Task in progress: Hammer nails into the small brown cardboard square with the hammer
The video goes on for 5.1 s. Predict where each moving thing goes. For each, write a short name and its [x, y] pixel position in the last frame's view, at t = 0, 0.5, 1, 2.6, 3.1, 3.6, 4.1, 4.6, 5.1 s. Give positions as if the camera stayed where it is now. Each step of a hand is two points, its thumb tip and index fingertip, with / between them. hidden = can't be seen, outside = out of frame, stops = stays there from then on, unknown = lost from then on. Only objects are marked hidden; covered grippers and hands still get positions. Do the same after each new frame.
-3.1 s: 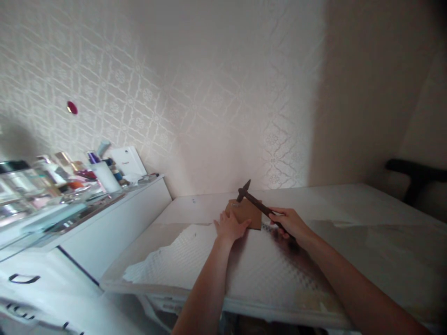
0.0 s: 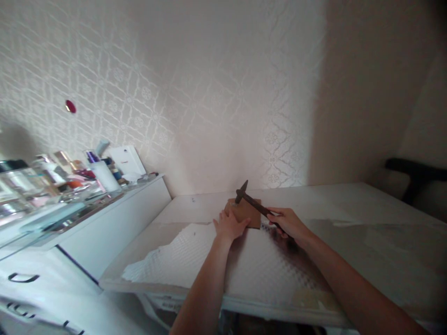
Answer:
dark hammer: [264, 210] [265, 209] [266, 208] [285, 211] stops
small metal nail: hidden hidden hidden hidden hidden hidden [194, 195] [227, 186] [238, 199]

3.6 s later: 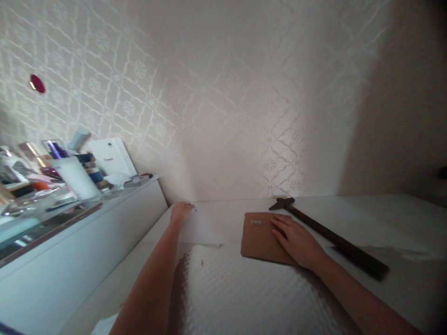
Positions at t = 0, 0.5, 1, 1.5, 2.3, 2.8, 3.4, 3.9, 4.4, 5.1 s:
small metal nail: hidden [196, 201] [239, 192] [258, 211] [256, 213] [257, 217] [258, 222] stops
left hand: [194, 206]/[192, 206] [196, 203]/[195, 204] [238, 193]/[238, 192] [257, 209]/[258, 212] [255, 213]/[256, 211] [256, 217]/[258, 215] [257, 223]/[259, 220] stops
right hand: [274, 230]/[271, 221] [274, 230]/[270, 221] [274, 229]/[269, 220] [272, 230]/[268, 221] [272, 233]/[265, 224] [271, 236]/[263, 227] stops

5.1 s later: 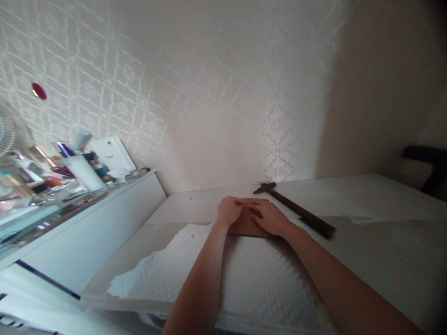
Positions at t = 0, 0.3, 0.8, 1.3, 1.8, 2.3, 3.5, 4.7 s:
dark hammer: [294, 207] [294, 207] [294, 207] [293, 207] [291, 202] [272, 197] [264, 202] [264, 203]
brown cardboard square: [249, 217] [249, 217] [249, 217] [249, 217] [243, 214] [236, 205] stops
left hand: [240, 206]/[244, 204] [241, 206]/[244, 205] [243, 205]/[244, 205] [245, 199]/[246, 198] [271, 229]/[261, 214] [253, 218]/[249, 205] stops
right hand: [252, 216]/[244, 208] [252, 216]/[245, 208] [251, 216]/[244, 208] [281, 203]/[278, 196] [298, 205]/[293, 200] [270, 200]/[267, 191] [266, 205]/[259, 195] [266, 205]/[259, 196]

